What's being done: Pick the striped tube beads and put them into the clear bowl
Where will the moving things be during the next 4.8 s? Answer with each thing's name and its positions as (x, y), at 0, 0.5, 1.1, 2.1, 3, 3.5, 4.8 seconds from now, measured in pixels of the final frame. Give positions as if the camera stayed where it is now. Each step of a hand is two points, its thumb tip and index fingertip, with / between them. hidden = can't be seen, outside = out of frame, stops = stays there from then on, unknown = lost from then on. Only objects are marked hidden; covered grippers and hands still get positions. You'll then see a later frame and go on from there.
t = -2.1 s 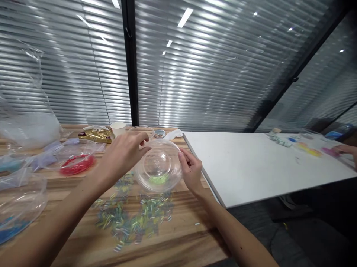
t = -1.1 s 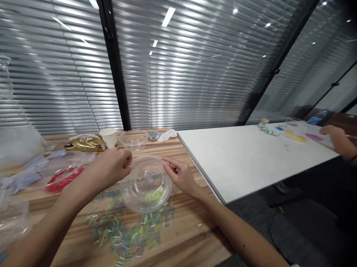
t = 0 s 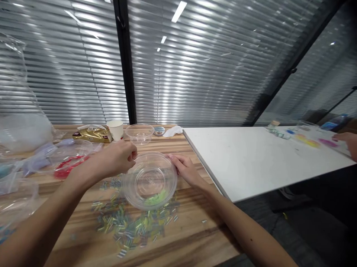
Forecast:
clear plastic bowl with green beads: (150, 181) (155, 182) (156, 177) (155, 168) (154, 161) (156, 164) (159, 167)
left hand: (130, 161)/(131, 165) (141, 162)/(141, 163) (145, 160)/(143, 157) (141, 149)/(144, 147) (145, 146)/(146, 142) (143, 149)/(145, 146) (152, 146)/(149, 150)
right hand: (170, 156)/(162, 162) (171, 157)/(164, 163) (173, 155)/(167, 155) (177, 152)/(171, 155) (176, 154)/(170, 153) (177, 153)/(172, 151) (178, 153)/(172, 150)

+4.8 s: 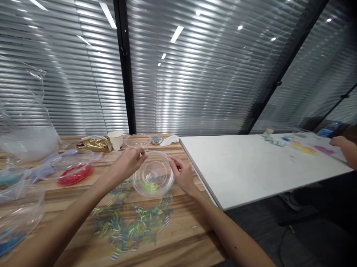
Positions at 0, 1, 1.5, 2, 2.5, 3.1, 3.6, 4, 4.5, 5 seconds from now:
clear plastic bowl with green beads: (153, 174) (155, 167) (157, 165) (161, 161) (161, 162) (158, 165) (160, 164) (160, 165) stops
left hand: (147, 155)/(144, 159) (146, 154)/(146, 150) (146, 152)/(146, 152) (144, 151)/(145, 150) (143, 231)/(152, 218) (143, 217)/(147, 220) (137, 214)/(147, 212) (134, 208)/(140, 210) (129, 233)/(139, 227) (134, 227)/(138, 225)
right hand: (171, 161)/(165, 158) (174, 158)/(169, 156) (174, 159)/(172, 155) (179, 157)/(175, 154) (178, 158)/(176, 153) (176, 159)/(173, 155) (177, 158)/(175, 154) (176, 161)/(174, 156) stops

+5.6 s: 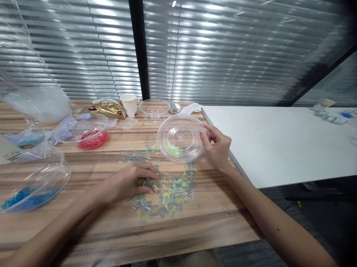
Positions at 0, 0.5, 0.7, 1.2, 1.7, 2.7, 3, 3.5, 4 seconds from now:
clear plastic bowl with green beads: (181, 138) (180, 139) (180, 137) (178, 133) (174, 139) (176, 140) (174, 144) (179, 140) (176, 144)
left hand: (156, 191)/(161, 185) (159, 184)/(164, 187) (159, 184)/(164, 185) (154, 178)/(160, 178) (156, 158)/(156, 157) (177, 123)/(175, 126) (170, 131)/(168, 139) (138, 172)/(142, 173) (115, 206)/(125, 201)
right hand: (203, 132)/(199, 126) (203, 132)/(198, 126) (203, 131)/(199, 125) (202, 129)/(195, 120) (198, 134)/(191, 125) (200, 133)/(194, 127) (195, 137)/(191, 130) (201, 134)/(199, 127) (198, 137)/(196, 130)

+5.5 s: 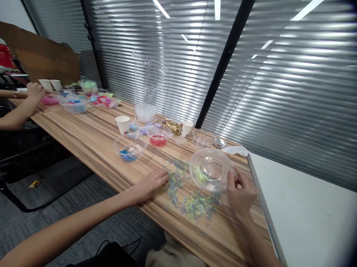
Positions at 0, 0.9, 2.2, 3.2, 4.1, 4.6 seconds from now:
clear plastic bowl with green beads: (211, 170) (203, 174) (205, 172) stops
left hand: (165, 181)/(166, 187) (197, 170)/(196, 170) (169, 184)/(173, 183) (172, 185)/(173, 187) (176, 179)/(175, 184) (176, 176)/(174, 180)
right hand: (231, 172)/(232, 166) (221, 174)/(224, 167) (225, 172)/(226, 166) stops

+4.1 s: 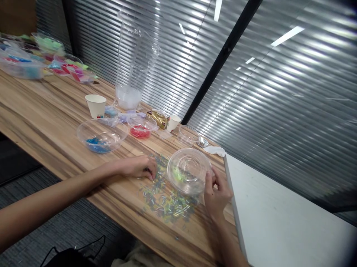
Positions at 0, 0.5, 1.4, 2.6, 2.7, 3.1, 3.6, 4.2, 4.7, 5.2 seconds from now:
left hand: (156, 179)/(154, 183) (156, 175)/(153, 180) (168, 170)/(173, 170) (139, 177)/(140, 180) (139, 175)/(139, 180) (146, 176)/(149, 177) (146, 176)/(147, 180) stops

